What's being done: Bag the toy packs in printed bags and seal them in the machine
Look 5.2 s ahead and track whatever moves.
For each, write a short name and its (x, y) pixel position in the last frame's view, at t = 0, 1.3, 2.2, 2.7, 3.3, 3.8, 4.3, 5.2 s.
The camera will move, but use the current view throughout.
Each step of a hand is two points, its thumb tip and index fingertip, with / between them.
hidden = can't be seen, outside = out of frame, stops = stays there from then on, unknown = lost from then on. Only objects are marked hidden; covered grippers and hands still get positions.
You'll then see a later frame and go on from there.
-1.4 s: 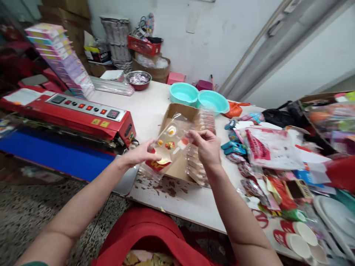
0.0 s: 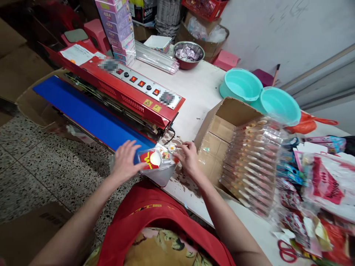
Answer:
bagged toy food pack: (158, 157) (158, 159) (155, 172) (158, 173) (156, 169) (149, 158) (138, 145) hidden
bagged toy food pack: hidden hidden hidden hidden hidden hidden (268, 202) (306, 191)
left hand: (145, 162)/(139, 146) (161, 156)/(165, 153) (168, 145)/(164, 145) (161, 146)/(155, 147) (162, 142)/(158, 142) (154, 138)/(150, 135) (172, 145)/(171, 135) (333, 174)/(313, 157)
right hand: (173, 152)/(175, 146) (174, 160)/(176, 151) (173, 152)/(175, 156) (171, 149)/(174, 153) (169, 147)/(173, 148) (167, 137)/(172, 137) (248, 194)/(257, 190) outside/(352, 194)

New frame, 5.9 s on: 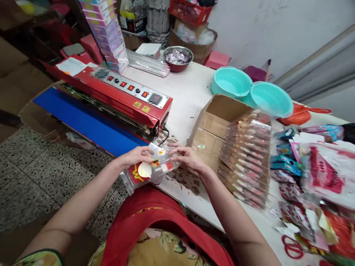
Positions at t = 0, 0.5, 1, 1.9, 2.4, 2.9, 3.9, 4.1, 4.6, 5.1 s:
bagged toy food pack: (149, 168) (144, 165) (141, 164) (146, 164) (139, 156) (129, 149) (59, 101) (59, 101) hidden hidden
bagged toy food pack: hidden hidden hidden hidden hidden (304, 201) (224, 186) (169, 171) (133, 151) hidden
left hand: (154, 161)/(155, 154) (154, 159)/(154, 154) (148, 158)/(148, 153) (154, 139)/(152, 138) (144, 136)/(142, 134) unknown
right hand: (171, 158)/(170, 155) (159, 159)/(160, 158) (161, 152)/(163, 152) (161, 145)/(165, 146) (155, 134)/(162, 134) (229, 190)/(239, 186) (225, 152)/(224, 152) (179, 146)/(183, 147) (155, 129)/(160, 131) (238, 206)/(253, 204)

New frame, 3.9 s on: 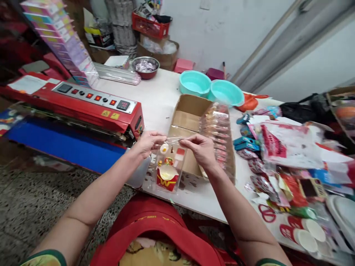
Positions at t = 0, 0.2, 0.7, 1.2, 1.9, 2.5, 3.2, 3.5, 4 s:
bagged toy food pack: (169, 166) (135, 168) (104, 158) hidden hidden outside hidden hidden hidden
bagged toy food pack: hidden hidden hidden (215, 173) (224, 165) (136, 174) (93, 156) hidden hidden
stack of bagged toy packs: (216, 137) (216, 137) (216, 137) (216, 137) (216, 137) (216, 137) (216, 137) (216, 139) (220, 126)
left hand: (168, 138)/(167, 138) (143, 141)/(140, 142) (114, 140)/(110, 139) (143, 154)/(142, 144) (228, 149)/(221, 139) (140, 141)/(137, 144) (104, 136)/(93, 132) (203, 171)/(223, 169) (227, 143)/(233, 127)
right hand: (181, 141)/(184, 142) (149, 145)/(154, 145) (127, 134)/(134, 136) (207, 187)/(217, 182) (249, 155)/(249, 159) (146, 146)/(151, 146) (154, 158)/(156, 156) (222, 190)/(240, 189) (220, 148)/(231, 142)

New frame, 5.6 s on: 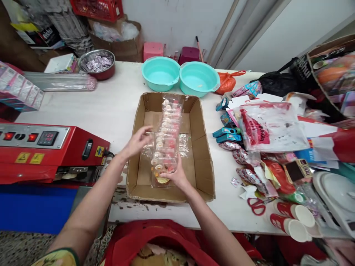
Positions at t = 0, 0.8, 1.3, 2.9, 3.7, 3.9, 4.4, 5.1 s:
bagged toy food pack: (164, 174) hidden hidden outside hidden hidden hidden hidden
bagged toy food pack: hidden hidden hidden (14, 255) hidden outside outside outside
left hand: (155, 137)/(156, 128) (129, 175)/(133, 149) (88, 197)/(93, 182) (29, 185)/(8, 187) (87, 206)/(100, 187) (83, 211)/(86, 200) (73, 215)/(70, 210) (72, 215)/(78, 202)
right hand: (160, 174)/(179, 151) (141, 172)/(159, 161) (107, 182)/(122, 165) (129, 176)/(147, 157) (107, 189)/(121, 190) (94, 196)/(103, 200) (74, 215)/(75, 208) (81, 200)/(84, 199)

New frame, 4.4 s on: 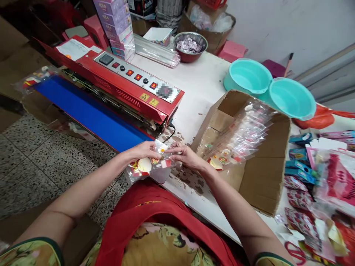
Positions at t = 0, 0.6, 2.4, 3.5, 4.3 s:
bagged toy food pack: (148, 163) (148, 158) (126, 137) (53, 85) hidden
bagged toy food pack: (221, 159) (221, 159) (224, 160) (163, 168) (114, 130)
left hand: (161, 157)/(155, 153) (160, 157)/(161, 151) (128, 118)/(119, 114) (172, 133)/(167, 138) (132, 121)/(121, 113)
right hand: (169, 158)/(165, 153) (169, 150)/(169, 151) (219, 146)/(243, 140) (180, 143)/(184, 143) (238, 151)/(258, 144)

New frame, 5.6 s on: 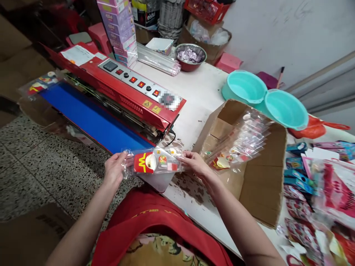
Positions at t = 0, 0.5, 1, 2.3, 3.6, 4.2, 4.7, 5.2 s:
toy food blister tray: (155, 162) (159, 161) (156, 157) (162, 166) (158, 166) (164, 163) stops
clear plastic bag: (149, 162) (120, 163) (116, 157) (114, 176) stops
left hand: (127, 151)/(125, 154) (101, 152)/(96, 152) (150, 163)/(149, 152) (155, 176)/(155, 159) (164, 162)/(166, 162) (170, 152)/(172, 149) (160, 176)/(162, 160) (159, 175)/(161, 159)
right hand: (177, 157)/(184, 161) (178, 156)/(184, 161) (156, 159)/(155, 156) (174, 154)/(175, 152) (163, 166)/(168, 163) (176, 154)/(178, 154) (177, 153)/(180, 153) (175, 153)/(179, 149)

